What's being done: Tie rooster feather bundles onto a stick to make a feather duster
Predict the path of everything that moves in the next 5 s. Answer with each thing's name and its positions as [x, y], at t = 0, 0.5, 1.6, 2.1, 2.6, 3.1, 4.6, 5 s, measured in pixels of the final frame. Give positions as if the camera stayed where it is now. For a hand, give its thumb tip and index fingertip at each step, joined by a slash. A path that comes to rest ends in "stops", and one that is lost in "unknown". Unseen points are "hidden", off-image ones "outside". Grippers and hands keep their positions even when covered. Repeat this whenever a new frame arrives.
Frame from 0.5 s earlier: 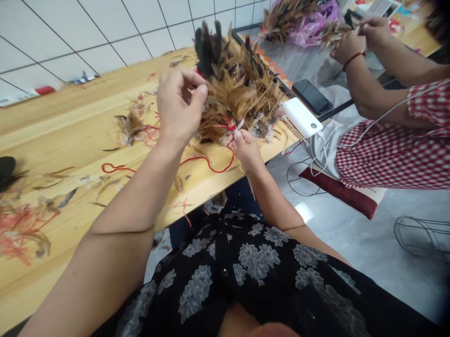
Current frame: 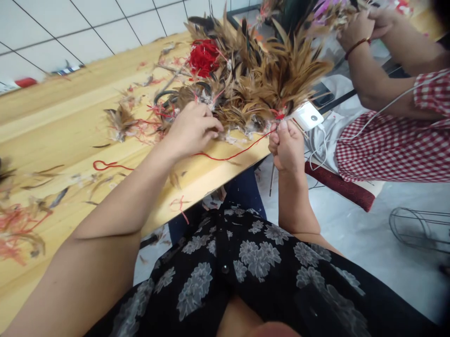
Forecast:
feather duster on a stick: [288, 66] hidden [195, 89] [190, 86] [189, 79] [205, 48] [159, 83] [193, 25]
red binding string: [211, 157] [211, 157] [211, 157] [211, 157] [211, 157] [211, 164] hidden [161, 161]
small brown feather bundle: [204, 122] [199, 117] [198, 116] [197, 116] [195, 110] hidden hidden hidden
left hand: [216, 132]/[219, 131] [208, 127]/[206, 123] [211, 124]/[212, 126] [207, 124]/[209, 127] [204, 119]/[206, 103] [230, 144]/[236, 131] unknown

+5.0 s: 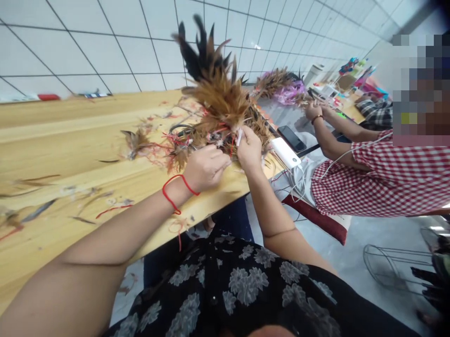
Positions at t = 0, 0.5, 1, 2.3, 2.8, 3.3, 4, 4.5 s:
feather duster on a stick: [221, 95] [197, 164] [202, 129] [208, 92] [206, 97] [190, 113] [181, 106] [184, 106]
red binding string: [179, 180] [165, 194] [172, 173] [214, 169] [207, 182] [201, 180] [193, 177] [186, 179]
left hand: [227, 160]/[223, 168] [207, 142]/[200, 148] [227, 154]/[226, 164] [230, 148]/[228, 149] [223, 145]/[217, 137] unknown
right hand: [239, 129]/[231, 136] [235, 158]/[232, 164] [235, 140]/[228, 149] [227, 132]/[226, 144] [226, 133]/[218, 132] [224, 142]/[217, 133] [212, 149]/[206, 139] [207, 150]/[201, 150]

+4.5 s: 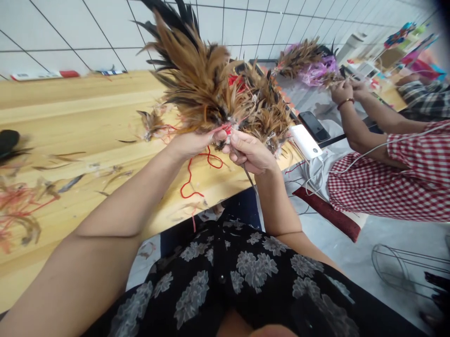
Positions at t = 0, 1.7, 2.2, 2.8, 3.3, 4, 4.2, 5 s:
feather duster on a stick: [200, 82] [246, 83] [249, 85] [324, 111] [301, 115] [239, 115] [239, 115] [236, 117]
red binding string: [200, 164] [215, 163] [220, 166] [192, 186] stops
left hand: [227, 132]/[232, 133] [238, 127]/[229, 137] [241, 136]/[234, 142] [235, 139]/[236, 140] unknown
right hand: [223, 134]/[216, 134] [250, 111]/[240, 132] [248, 116]/[241, 130] [312, 143]/[297, 148] [295, 144]/[284, 159] [246, 151]/[243, 154] [247, 154]/[241, 152] [248, 153]/[242, 157]

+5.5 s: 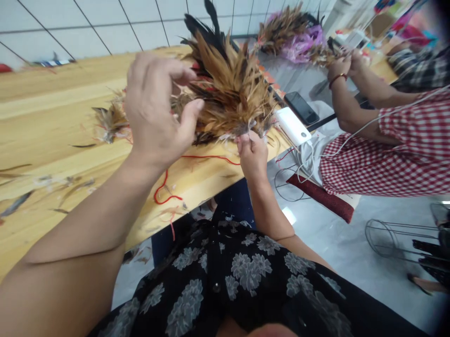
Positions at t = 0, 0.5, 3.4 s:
feather duster on a stick: [231, 84] [229, 47] outside
red binding string: [186, 157] [225, 147] [199, 141]
left hand: [197, 104]/[193, 80] [245, 156]/[238, 154] [217, 120]/[222, 131]
right hand: [243, 128]/[235, 144] [246, 114]/[236, 130] [233, 71]/[237, 105]

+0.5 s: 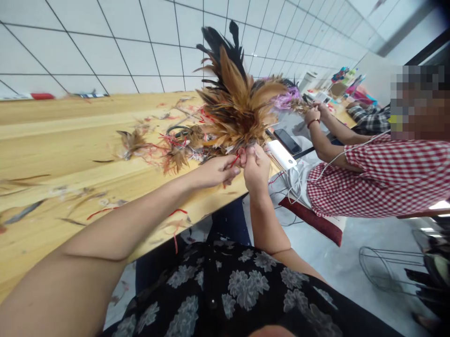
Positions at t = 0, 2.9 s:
feather duster on a stick: [238, 103] [239, 82]
red binding string: [231, 167] [211, 161]
left hand: [246, 175]/[239, 173] [228, 147]/[228, 155]
right hand: [247, 144]/[237, 155] [241, 118]/[241, 138]

